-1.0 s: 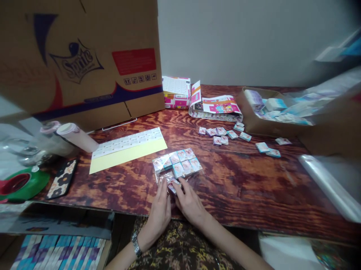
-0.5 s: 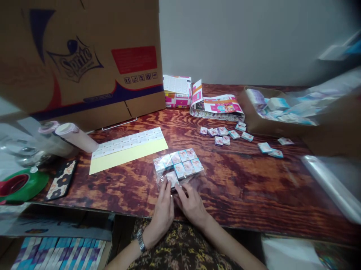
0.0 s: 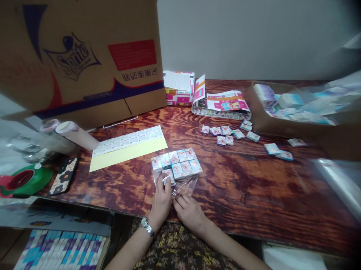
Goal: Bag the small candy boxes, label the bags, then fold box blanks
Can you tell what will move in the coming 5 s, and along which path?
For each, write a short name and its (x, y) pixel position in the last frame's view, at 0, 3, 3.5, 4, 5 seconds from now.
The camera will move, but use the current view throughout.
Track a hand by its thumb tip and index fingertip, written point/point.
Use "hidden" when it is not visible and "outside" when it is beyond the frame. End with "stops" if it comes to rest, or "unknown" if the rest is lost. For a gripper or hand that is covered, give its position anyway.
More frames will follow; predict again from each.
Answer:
small blue and white candy box stack: hidden (213, 158) (213, 158) (213, 158) (225, 147)
right hand: (176, 204)/(173, 201) (249, 139)/(248, 135) (251, 159)/(250, 149) (228, 146)/(228, 139) (226, 152)/(223, 142)

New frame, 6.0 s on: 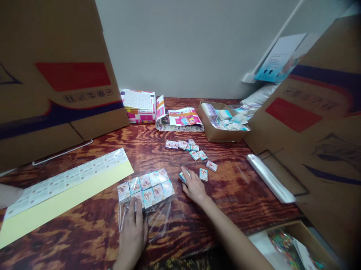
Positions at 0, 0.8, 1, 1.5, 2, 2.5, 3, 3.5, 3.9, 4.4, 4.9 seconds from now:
small blue and white candy box stack: (184, 176) (185, 176) (185, 175) (182, 169) (181, 168) (181, 170) (174, 200) (135, 224) (128, 225) (128, 220) (128, 220)
left hand: (144, 216)/(141, 200) (145, 216)/(141, 200) (145, 216)/(142, 200) (145, 216)/(141, 200) (145, 219)/(141, 201) (139, 234)/(141, 213) (122, 245)/(129, 226) (120, 244)/(122, 221) (118, 245)/(115, 226) (118, 244)/(115, 227) (114, 228)/(117, 225)
right hand: (185, 184)/(183, 167) (185, 183)/(183, 173) (185, 183)/(183, 173) (182, 177)/(180, 166) (182, 175)/(181, 166) (181, 178)/(182, 168) (177, 216)/(173, 200) (143, 236)/(129, 226) (134, 240)/(122, 226) (129, 235)/(121, 219) (132, 235)/(123, 220)

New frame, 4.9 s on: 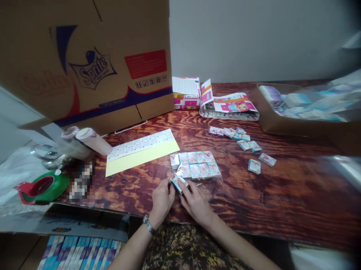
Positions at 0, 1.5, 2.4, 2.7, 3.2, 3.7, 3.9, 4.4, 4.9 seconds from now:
small blue and white candy box stack: (180, 183) (180, 190) (177, 189) (177, 189) (175, 188) (175, 188) (173, 182) (173, 175) (172, 176)
left hand: (171, 184)/(172, 184) (170, 189)/(172, 193) (170, 191)/(170, 189) (169, 192)/(171, 189) (170, 192)/(170, 188) (170, 202)/(167, 189) (170, 203)/(168, 189) (170, 204)/(169, 193) (196, 211)/(197, 197)
right hand: (184, 194)/(178, 181) (182, 197)/(177, 188) (182, 198)/(175, 188) (187, 197)/(180, 191) (183, 194)/(176, 188) (182, 193)/(175, 187) (180, 187)/(174, 182) (178, 181)/(173, 174) (194, 192)/(189, 189)

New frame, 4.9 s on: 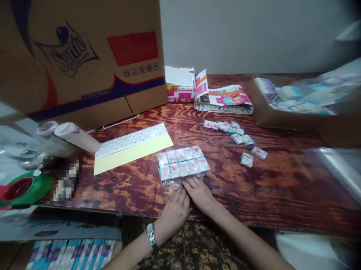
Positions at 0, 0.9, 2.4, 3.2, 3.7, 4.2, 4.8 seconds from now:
thin clear adhesive backing strip: hidden hidden (208, 190) (168, 199) hidden hidden hidden
left hand: (190, 207)/(191, 193) (176, 211)/(181, 201) (164, 198)/(158, 195) (164, 199)/(157, 195) (158, 200)/(154, 195) (185, 204)/(190, 197) (182, 196)/(188, 185)
right hand: (187, 188)/(183, 185) (194, 190)/(191, 186) (209, 187)/(211, 191) (171, 205)/(173, 206) unknown

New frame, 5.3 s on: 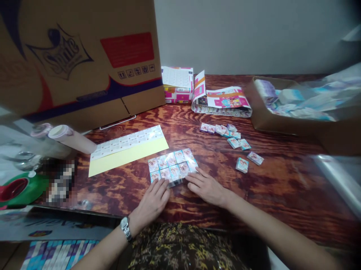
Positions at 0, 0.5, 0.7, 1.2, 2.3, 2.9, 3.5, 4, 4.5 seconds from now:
left hand: (164, 196)/(170, 191) (163, 180)/(164, 183) (163, 172)/(164, 176) (167, 176)/(171, 169) (178, 182)/(184, 170) (181, 183)/(187, 168) (180, 180)/(189, 168) (180, 181)/(181, 168) (160, 191)/(154, 182)
right hand: (192, 188)/(189, 187) (188, 173)/(187, 174) (184, 168)/(185, 168) (181, 165)/(183, 165) (201, 166)/(198, 166) (197, 157)/(196, 163) (192, 167)/(191, 154) (180, 167)/(175, 158) (172, 172)/(166, 166)

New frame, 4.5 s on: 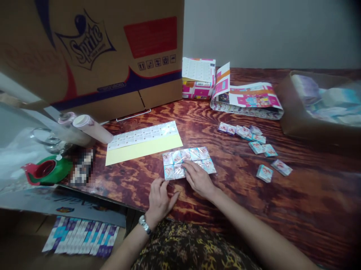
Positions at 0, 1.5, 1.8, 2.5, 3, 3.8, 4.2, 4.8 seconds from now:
left hand: (173, 189)/(168, 180) (162, 185)/(162, 184) (164, 193)/(170, 189) (166, 182)/(160, 181) (162, 179)/(157, 172) (163, 169)/(163, 171) (161, 167)/(160, 170) (165, 167)/(165, 168)
right hand: (187, 172)/(180, 165) (184, 174)/(178, 167) (184, 174)/(178, 166) (184, 174)/(178, 167) (184, 174)/(178, 167) (184, 174)/(178, 167) (184, 174)/(178, 167) (180, 178)/(178, 165)

